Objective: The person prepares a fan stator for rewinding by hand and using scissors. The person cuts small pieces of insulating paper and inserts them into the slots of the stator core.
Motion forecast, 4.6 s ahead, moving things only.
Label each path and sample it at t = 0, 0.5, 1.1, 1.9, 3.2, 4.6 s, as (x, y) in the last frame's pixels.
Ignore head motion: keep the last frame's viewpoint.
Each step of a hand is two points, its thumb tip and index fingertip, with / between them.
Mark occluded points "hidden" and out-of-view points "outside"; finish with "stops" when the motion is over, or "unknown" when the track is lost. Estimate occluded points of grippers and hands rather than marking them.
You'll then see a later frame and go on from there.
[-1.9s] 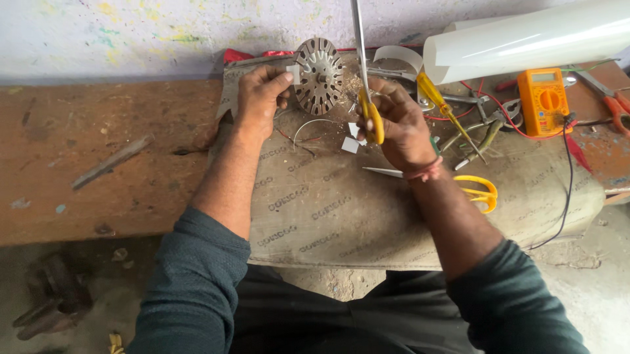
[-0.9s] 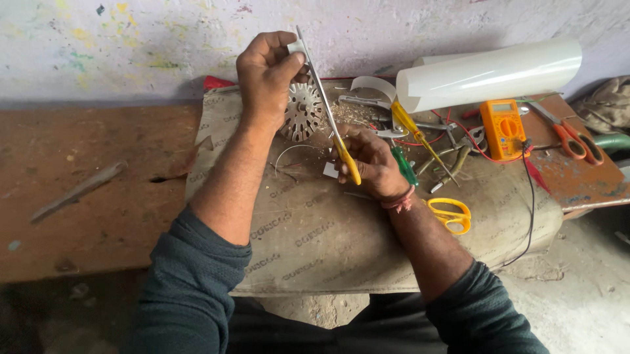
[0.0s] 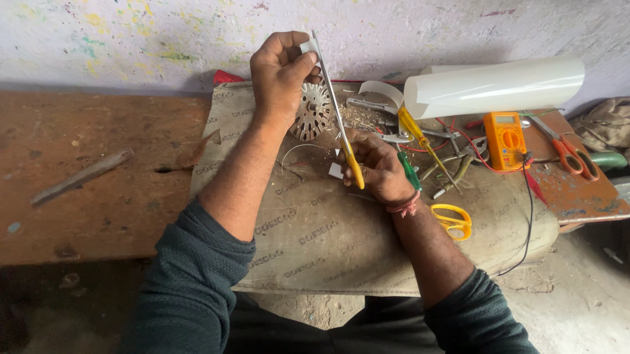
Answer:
large yellow-handled scissors: (339, 120) (339, 120) (339, 120) (401, 134) (410, 144) (410, 144)
small white insulating paper piece: (308, 47) (309, 47) (309, 47) hidden (346, 199) (345, 202)
left hand: (310, 55)/(309, 41) (312, 55)/(310, 41) (312, 54)/(309, 41) (336, 68)/(312, 76) (340, 194)/(343, 177) (336, 198)/(336, 197)
right hand: (349, 169)/(346, 138) (350, 171)/(346, 139) (349, 169)/(345, 138) (420, 157)/(420, 148) (352, 198)/(348, 191) (358, 207)/(352, 202)

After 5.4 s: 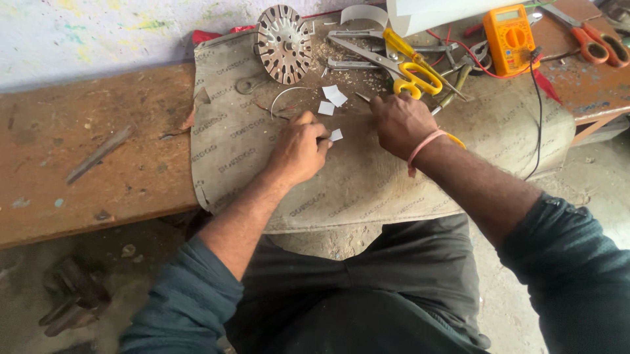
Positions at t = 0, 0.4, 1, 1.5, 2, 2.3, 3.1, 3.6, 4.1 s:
smaller yellow-handled scissors: (411, 123) (407, 125) (401, 128) (402, 130) (403, 127) (400, 129) (404, 134) (415, 118) hidden
left hand: (330, 143)/(328, 137) (338, 138)/(327, 134) (335, 145)/(326, 140) (334, 144)/(323, 140) (335, 134)/(320, 129) (316, 141)/(325, 105) (315, 143)/(326, 112) (336, 134)/(331, 108) (301, 59)/(296, 62)
right hand: (387, 125)/(383, 113) (380, 118)/(376, 104) (345, 129)/(357, 126) (350, 125)/(355, 124) (356, 127)/(349, 122) (353, 134)/(339, 127) (359, 149)/(339, 135) (370, 99)/(363, 98) (318, 52)/(320, 65)

